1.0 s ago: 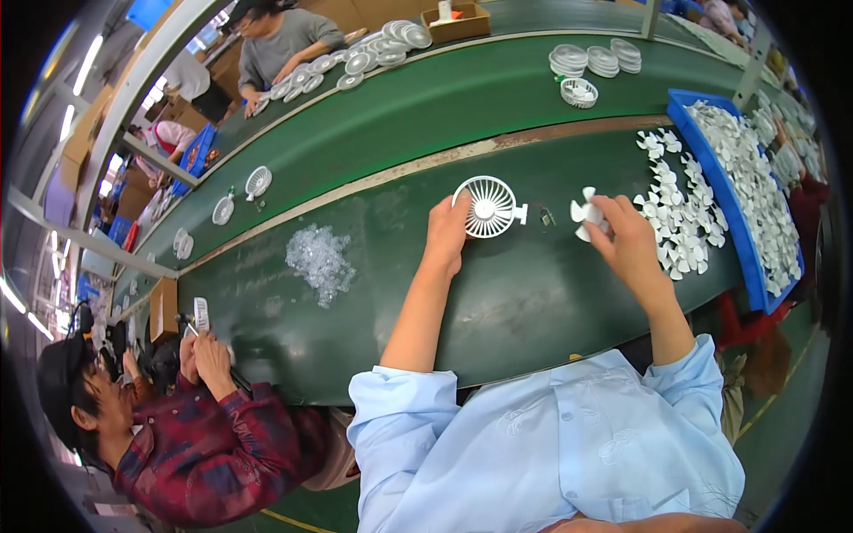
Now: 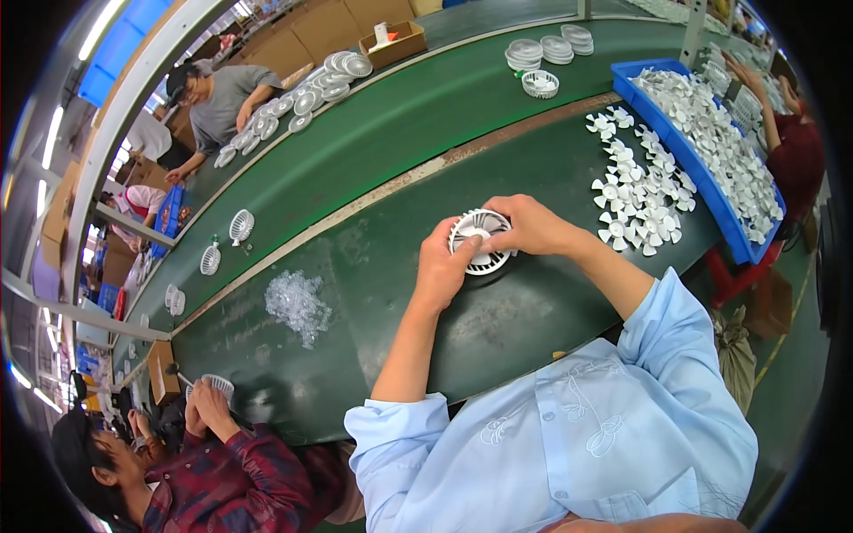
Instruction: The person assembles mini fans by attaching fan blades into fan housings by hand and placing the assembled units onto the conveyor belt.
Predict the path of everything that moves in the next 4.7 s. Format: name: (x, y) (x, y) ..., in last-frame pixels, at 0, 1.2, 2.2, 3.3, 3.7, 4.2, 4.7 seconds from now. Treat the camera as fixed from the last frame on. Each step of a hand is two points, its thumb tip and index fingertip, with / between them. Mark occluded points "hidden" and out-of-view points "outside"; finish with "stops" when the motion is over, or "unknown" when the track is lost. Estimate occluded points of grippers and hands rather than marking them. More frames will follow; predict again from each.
white round fan housing: (481, 241) (462, 91) stops
white fan blade: (478, 237) (461, 89) stops
white fan blade: (601, 125) (601, 125) (525, 171) (493, 223) stops
left hand: (478, 236)/(473, 223) (383, 228)/(350, 220) (386, 217)/(352, 213) (388, 215)/(355, 208) (388, 219)/(351, 209) (387, 221)/(359, 212) (363, 205)/(349, 185)
right hand: (486, 247)/(485, 218) (574, 137)/(573, 127) (537, 175)/(529, 156) (507, 231)/(498, 213) stops

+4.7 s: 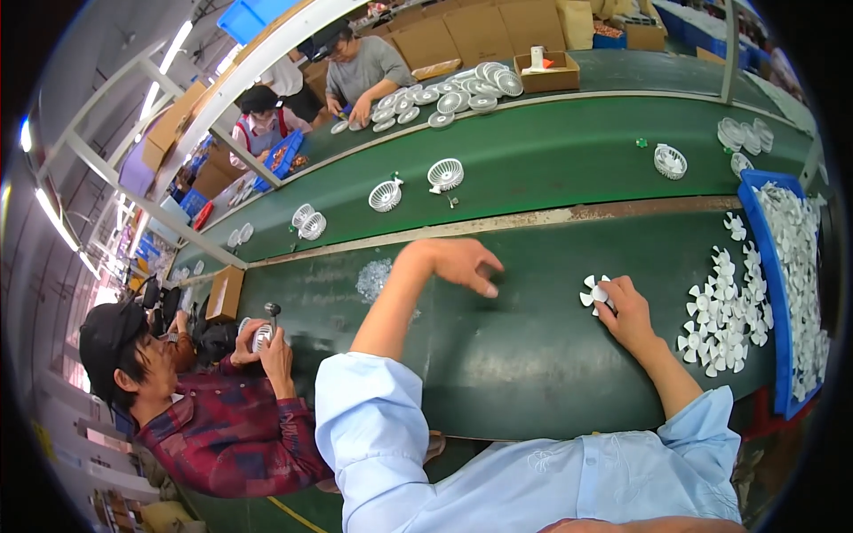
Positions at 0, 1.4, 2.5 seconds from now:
white round fan housing: (445, 173) (445, 173) (518, 213)
white round fan housing: (385, 196) (385, 196) (477, 217)
left hand: (485, 230)/(477, 205) (467, 225)/(462, 216) (485, 245)/(492, 230)

